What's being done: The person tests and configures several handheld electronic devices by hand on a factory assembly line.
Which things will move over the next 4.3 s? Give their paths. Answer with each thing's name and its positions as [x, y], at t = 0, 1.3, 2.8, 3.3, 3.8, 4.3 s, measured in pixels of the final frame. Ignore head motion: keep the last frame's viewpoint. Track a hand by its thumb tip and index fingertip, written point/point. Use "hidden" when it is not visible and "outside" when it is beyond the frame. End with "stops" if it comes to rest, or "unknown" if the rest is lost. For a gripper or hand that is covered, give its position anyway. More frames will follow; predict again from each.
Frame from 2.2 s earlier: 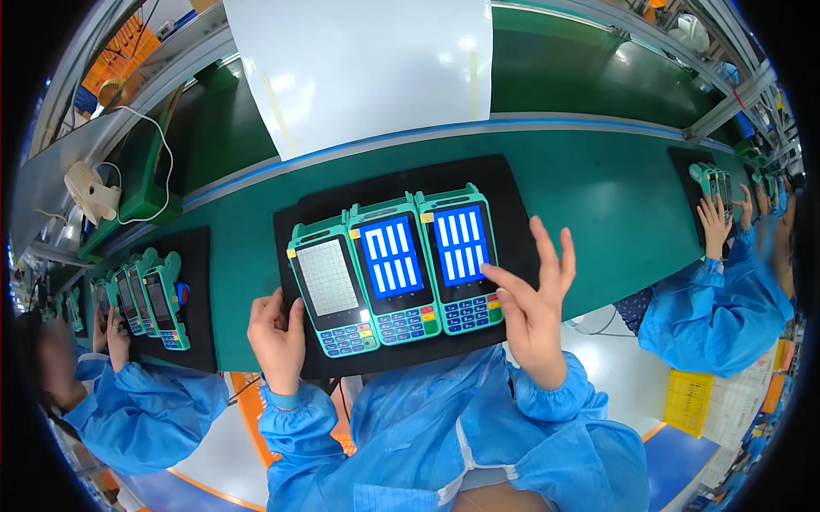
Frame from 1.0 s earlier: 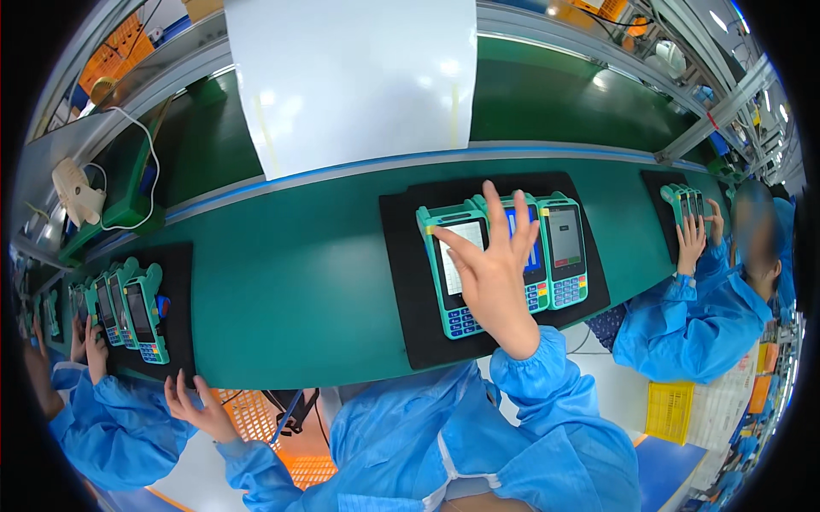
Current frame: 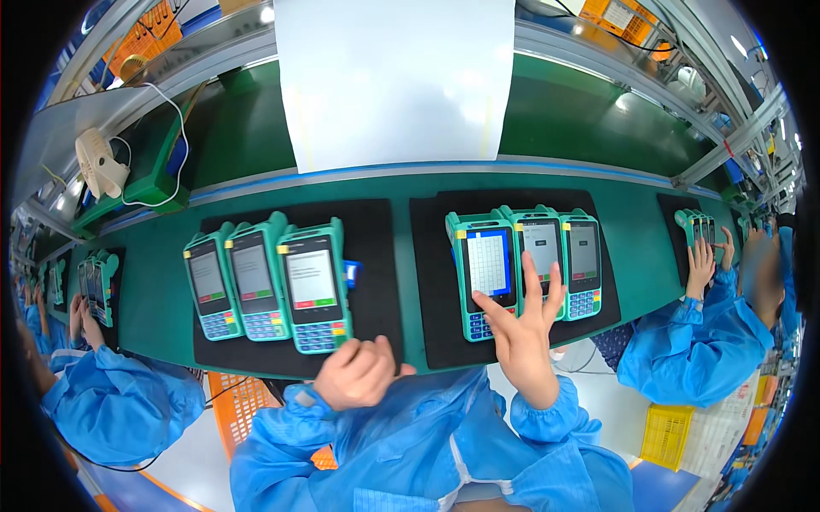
black foam mat: [515, 276] [515, 276] [515, 276] [606, 262] [613, 260] [613, 260]
black foam mat: [297, 289] [309, 286] [313, 286] [422, 286] [433, 287] [433, 287]
green payment terminal: [486, 275] [486, 275] [486, 275] [587, 260] [598, 258] [598, 258]
green payment terminal: [539, 265] [539, 265] [539, 265] [621, 253] [629, 250] [629, 250]
green payment terminal: [580, 265] [580, 265] [580, 265] [645, 250] [651, 248] [651, 248]
green payment terminal: [211, 284] [219, 280] [217, 281] [342, 281] [369, 283] [355, 287]
green payment terminal: [258, 279] [266, 277] [266, 276] [411, 273] [433, 275] [425, 280]
green payment terminal: [315, 287] [325, 289] [324, 290] [480, 279] [494, 276] [486, 281]
left hand: [402, 361]/[384, 343] [201, 286]/[198, 273] [201, 287]/[200, 273] [304, 303]/[293, 275] [392, 223]/[398, 215] [409, 323]/[427, 297]
right hand: [494, 318]/[477, 302] [496, 268]/[485, 253] [484, 294]/[471, 272] [517, 286]/[527, 245] [520, 274]/[514, 245] [502, 295]/[512, 253]

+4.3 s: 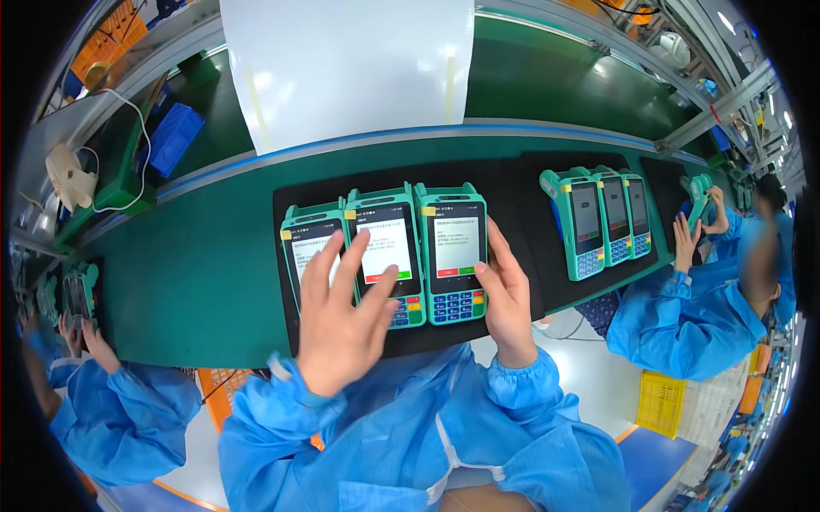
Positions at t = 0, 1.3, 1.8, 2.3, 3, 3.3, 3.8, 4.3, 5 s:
left hand: [376, 303]/[392, 274] [375, 334]/[280, 280] [400, 312]/[407, 290] [401, 305]/[406, 282] [389, 276]/[391, 246] [402, 235]/[405, 212] [363, 267]/[365, 242] [375, 318]/[374, 295] [409, 257]/[406, 233]
right hand: [475, 267]/[484, 222] [492, 266]/[496, 223] [486, 289]/[476, 271] [481, 292]/[467, 273] [477, 245]/[462, 228] [458, 229]/[445, 213] [495, 258]/[482, 241] [498, 293]/[484, 278] [455, 247]/[439, 227]

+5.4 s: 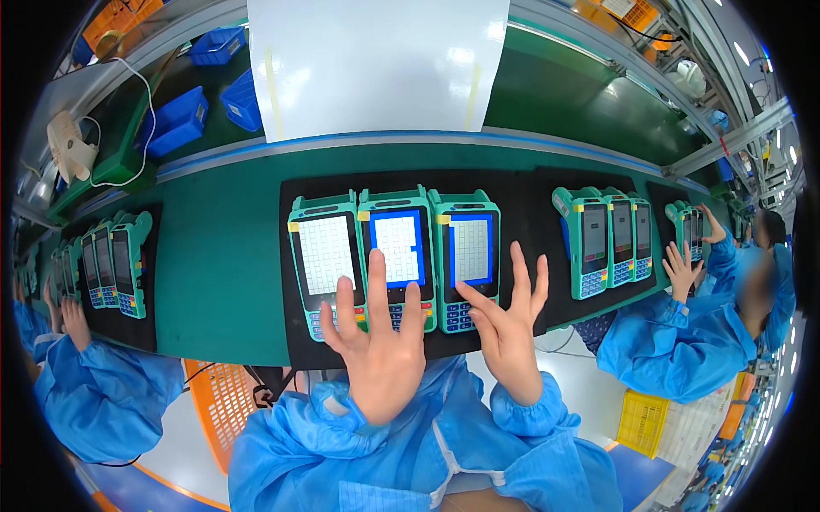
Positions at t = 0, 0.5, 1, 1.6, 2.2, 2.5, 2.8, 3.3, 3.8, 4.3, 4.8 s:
black foam mat: [410, 269] [410, 269] [410, 269] [410, 269] [410, 269] [410, 269] [410, 269] [410, 269] [411, 268] [510, 256] [514, 254]
green payment terminal: [328, 265] [328, 265] [328, 265] [328, 265] [328, 265] [328, 265] [328, 265] [328, 265] [330, 267] [479, 247] [480, 246]
green payment terminal: [397, 260] [397, 260] [397, 260] [397, 260] [397, 260] [397, 260] [397, 260] [397, 260] [400, 261] [534, 241] [536, 241]
green payment terminal: [466, 261] [466, 261] [466, 261] [466, 261] [466, 261] [466, 261] [466, 261] [466, 261] [468, 261] [579, 240] [579, 243]
left hand: [406, 315]/[410, 291] [400, 268]/[401, 244] [392, 252]/[394, 231] [385, 279]/[391, 257] [382, 325]/[388, 301] [390, 288]/[400, 259] [373, 286]/[379, 259] [263, 292]/[256, 275] [288, 295]/[284, 274] [432, 289]/[419, 255] [214, 333]/[185, 315]
right hand: [473, 308]/[458, 288] [474, 265]/[458, 245] [483, 243]/[468, 226] [495, 268]/[481, 252] [496, 307]/[482, 291] [475, 277]/[461, 258] [488, 275]/[476, 256] [468, 256]/[456, 235] [489, 267]/[477, 249] [528, 274]/[518, 256] [540, 235]/[533, 215]

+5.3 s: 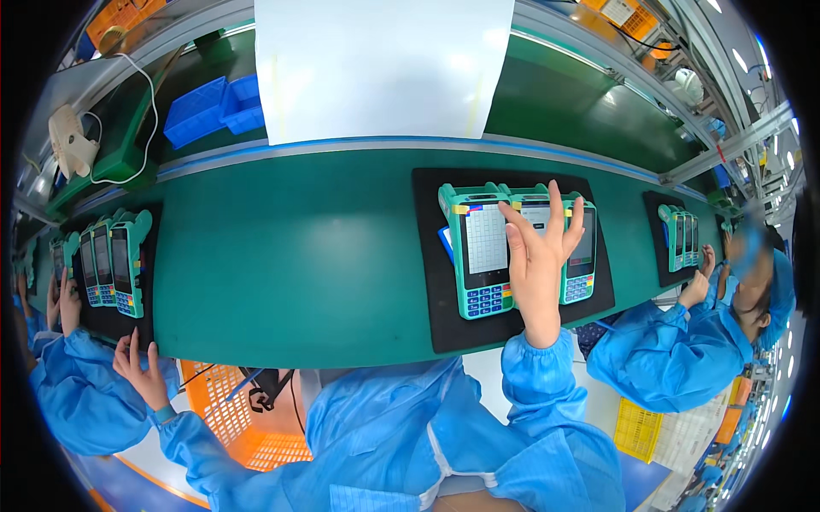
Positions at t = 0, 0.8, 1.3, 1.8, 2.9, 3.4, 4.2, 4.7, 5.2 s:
black foam mat: [118, 279] [188, 269] [303, 271] stops
green payment terminal: [90, 266] [142, 282] [239, 254] stops
green payment terminal: [105, 262] [169, 258] [298, 245] stops
green payment terminal: [128, 264] [209, 241] [369, 247] stops
left hand: [148, 347]/[133, 331] [267, 317]/[239, 305] [422, 353]/[395, 335] [167, 268]/[161, 258] [193, 260]/[192, 247] stops
right hand: [510, 228]/[501, 210] [488, 295]/[477, 277] [481, 228]/[468, 210] [492, 289]/[479, 271] [500, 239]/[490, 222] [507, 248]/[493, 230] [513, 266]/[500, 247] [509, 266]/[501, 246] [484, 263]/[477, 242]

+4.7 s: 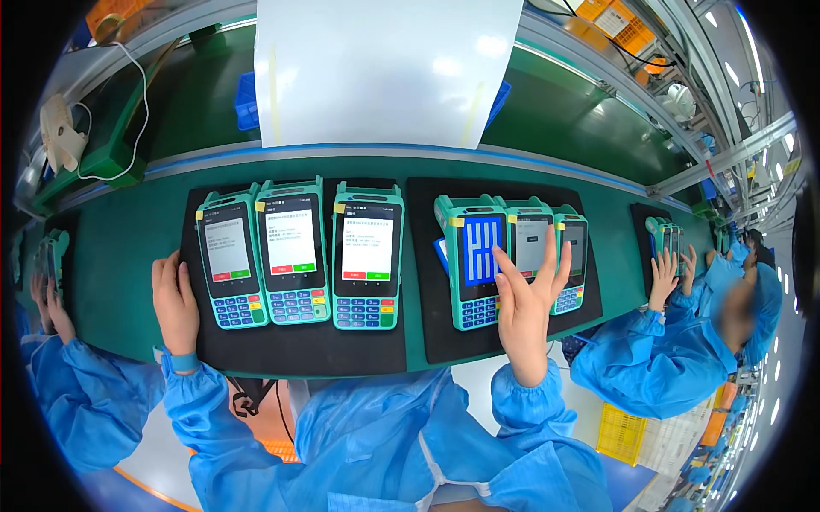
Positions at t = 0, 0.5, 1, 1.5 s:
black foam mat: [505, 269] [505, 269] [543, 266] [571, 264]
black foam mat: [295, 279] [296, 275] [354, 277] [408, 286]
green payment terminal: [477, 262] [477, 262] [519, 259] [557, 255]
green payment terminal: [530, 257] [530, 257] [566, 257] [592, 254]
green payment terminal: [570, 260] [570, 260] [598, 260] [617, 257]
green payment terminal: [231, 260] [228, 255] [296, 260] [371, 263]
green payment terminal: [293, 251] [288, 249] [363, 251] [435, 253]
green payment terminal: [366, 256] [365, 256] [437, 254] [487, 248]
left hand: [178, 265]/[177, 251] [176, 265]/[176, 251] [232, 278]/[224, 256] [360, 194]/[367, 168]
right hand: [501, 276]/[493, 257] [477, 274]/[470, 252] [450, 307]/[474, 257] [532, 240]/[513, 220]

